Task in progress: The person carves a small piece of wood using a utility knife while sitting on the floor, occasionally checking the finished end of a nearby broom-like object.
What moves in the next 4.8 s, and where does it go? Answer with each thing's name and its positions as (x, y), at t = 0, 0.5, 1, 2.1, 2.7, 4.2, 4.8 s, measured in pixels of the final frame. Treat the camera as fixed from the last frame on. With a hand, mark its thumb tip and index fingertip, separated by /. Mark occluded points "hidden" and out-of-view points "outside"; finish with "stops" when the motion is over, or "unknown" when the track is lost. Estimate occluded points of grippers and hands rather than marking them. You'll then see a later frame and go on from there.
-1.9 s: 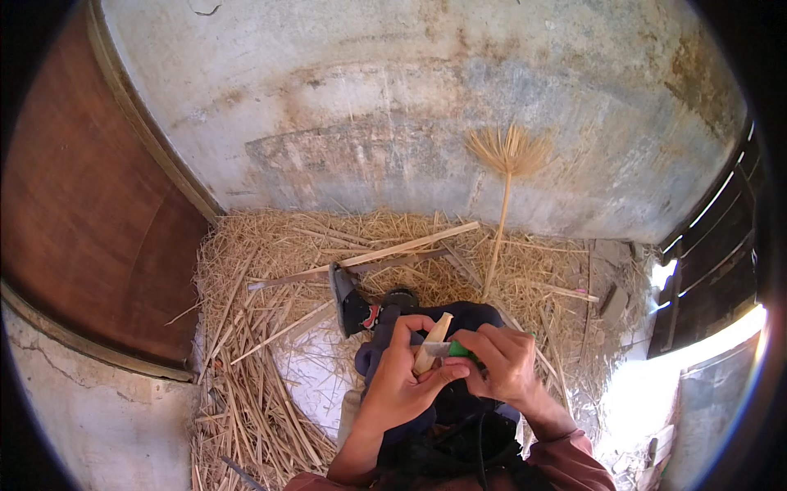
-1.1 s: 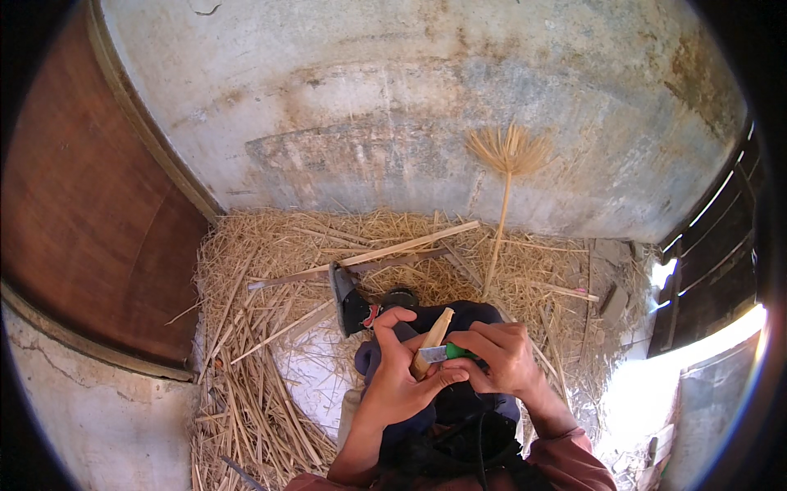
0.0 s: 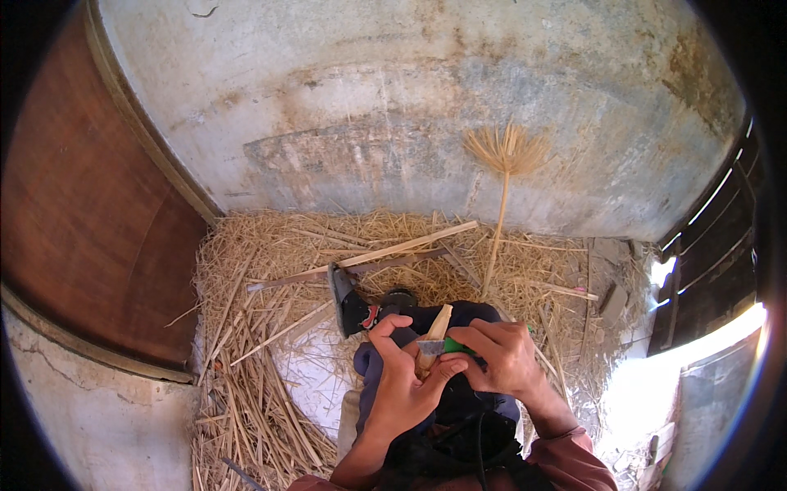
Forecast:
green utility knife: (453, 345) (457, 343) (482, 323) (459, 350) stops
left hand: (459, 359)/(412, 321) (460, 358)/(424, 326) (455, 348)/(421, 322) (465, 369)/(443, 355) (466, 364)/(435, 355) (461, 359)/(447, 356) (459, 362)/(444, 362)
right hand: (455, 356)/(452, 334) (458, 353)/(460, 330) (453, 336)/(451, 314) (456, 362)/(459, 340) stops

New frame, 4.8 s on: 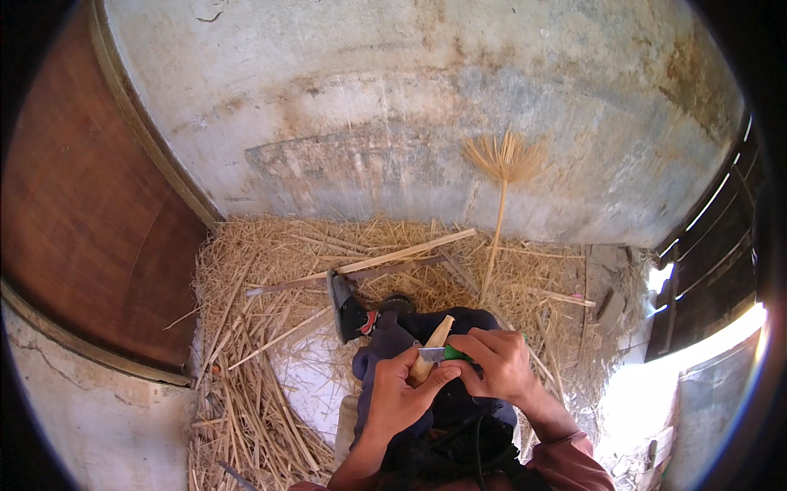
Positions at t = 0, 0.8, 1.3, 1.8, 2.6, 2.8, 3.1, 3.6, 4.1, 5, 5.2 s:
green utility knife: (451, 352) (450, 354) (450, 351) (452, 348) (450, 349) (452, 347) (449, 355) (450, 353) (450, 348) (491, 318) (492, 324)
left hand: (454, 366)/(439, 367) (453, 365)/(436, 365) (450, 363)/(443, 355) (447, 361)/(441, 360) (449, 364)/(446, 359) (449, 363)/(443, 358) (448, 369)/(430, 369) (453, 367)/(433, 361) (450, 360)/(439, 358) (437, 347)/(428, 372) (426, 342)/(421, 381)
right hand: (450, 361)/(452, 342) (445, 363)/(447, 341) (447, 361)/(448, 339) (445, 356)/(447, 335) (443, 358)/(448, 337) (440, 356)/(447, 334) (443, 364)/(445, 344) (448, 364)/(448, 342) (445, 359)/(449, 336) (485, 323)/(488, 308) (488, 328)/(488, 317)

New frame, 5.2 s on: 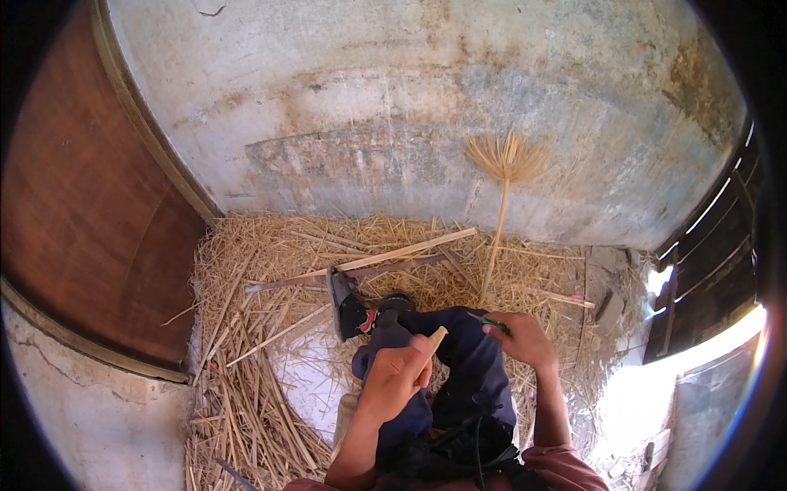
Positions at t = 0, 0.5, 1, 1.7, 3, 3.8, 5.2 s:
green utility knife: (493, 324) (495, 333) (457, 358) (461, 358) (463, 336) (454, 345) (458, 345)
left hand: (429, 342)/(423, 381) (441, 355)/(431, 361) (466, 376)/(439, 349) (468, 382)/(443, 361) (464, 356)/(443, 356) (465, 363)/(446, 359) (461, 357)/(451, 354)
right hand: (489, 328)/(490, 317) (480, 342)/(482, 326) (448, 372)/(458, 346) (449, 371)/(460, 346) (458, 347)/(463, 325) (451, 358)/(454, 335) (455, 354)/(459, 332)

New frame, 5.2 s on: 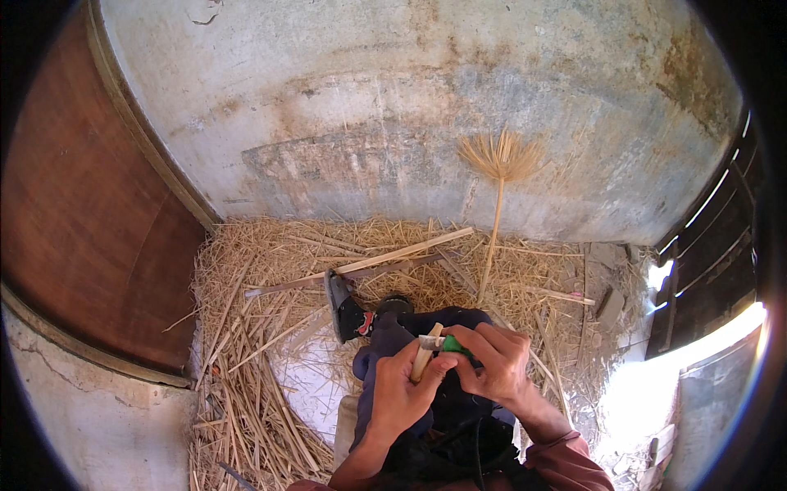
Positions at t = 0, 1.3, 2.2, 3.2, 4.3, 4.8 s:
green utility knife: (451, 344) (471, 332) (450, 357) stops
left hand: (454, 356)/(445, 353) (440, 357)/(446, 363) (458, 374)/(438, 357) (459, 362)/(441, 356) stops
right hand: (449, 353)/(451, 331) (445, 344)/(443, 331) (442, 371)/(454, 347) (449, 362)/(453, 341) stops

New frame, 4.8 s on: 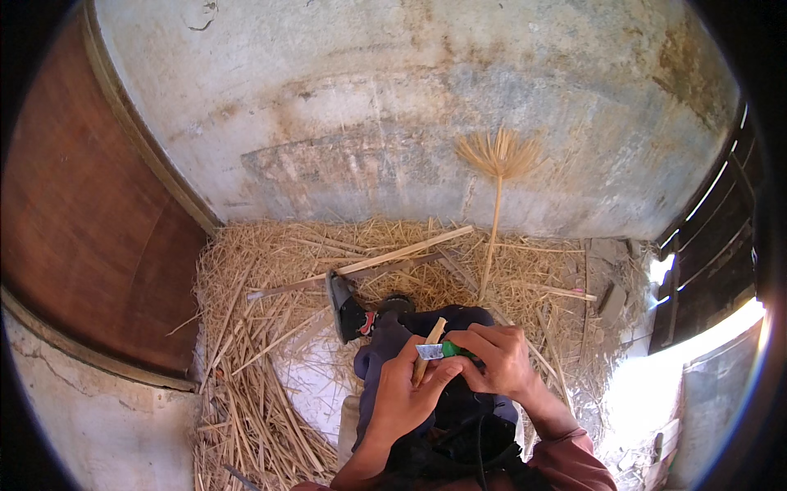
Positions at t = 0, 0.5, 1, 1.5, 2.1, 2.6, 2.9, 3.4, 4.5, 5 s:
tapered wooden stick: (427, 350) (428, 353) (431, 371) (436, 358) (432, 356) (431, 365) (431, 361) (431, 366) (436, 364) (440, 375)
green utility knife: (450, 350) (453, 346) (539, 270) (466, 352) (458, 347) (460, 360) (457, 356) (461, 354) (461, 356) (471, 337)
left hand: (459, 360)/(436, 361) (457, 356)/(441, 360) (456, 371)/(429, 382) (462, 367)/(442, 363) (462, 358)/(434, 369) (465, 374)/(438, 376) (463, 369)/(443, 367) (465, 369)/(447, 367) (469, 370)/(442, 367) (470, 365)/(444, 376)
right hand: (450, 357)/(451, 337) (451, 357)/(454, 335) (515, 273)/(520, 267) (454, 365)/(463, 341) (451, 356)/(458, 336) (449, 370)/(456, 346) (449, 365)/(455, 343) (451, 358)/(459, 338) (449, 369)/(461, 345) (452, 351)/(464, 329)

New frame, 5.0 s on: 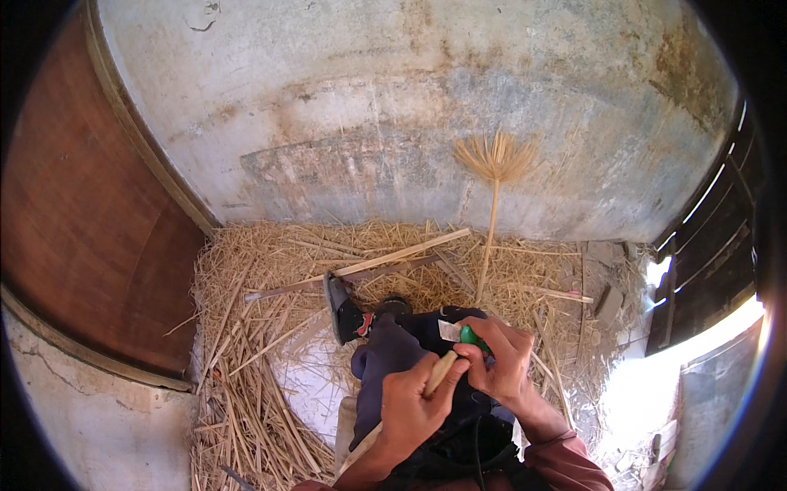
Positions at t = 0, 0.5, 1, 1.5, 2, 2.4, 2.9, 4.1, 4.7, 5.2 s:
tapered wooden stick: (438, 373) (407, 348) (455, 342) (448, 338) (449, 342) (450, 337) (440, 339) (439, 340) (436, 341) (431, 346)
green utility knife: (469, 335) (494, 315) (500, 321) (492, 317) (468, 346) (493, 321) (460, 349) (453, 358) (455, 356) (462, 348)
left hand: (468, 364)/(442, 374) (422, 347)/(426, 357) (451, 336)/(468, 359) (443, 347)/(461, 354) (459, 358)/(454, 347) (450, 359)/(447, 336) (454, 372)/(440, 336) (459, 377)/(441, 343) (457, 370)/(444, 336) (457, 368)/(440, 341)
right hand: (450, 349)/(462, 327) (479, 321)/(483, 295) (469, 328)/(462, 324) (480, 328)/(472, 318) (458, 354)/(469, 334) (473, 333)/(481, 313) (450, 361)/(458, 339) (446, 370)/(453, 349) (452, 365)/(453, 345) (453, 358)/(457, 339)

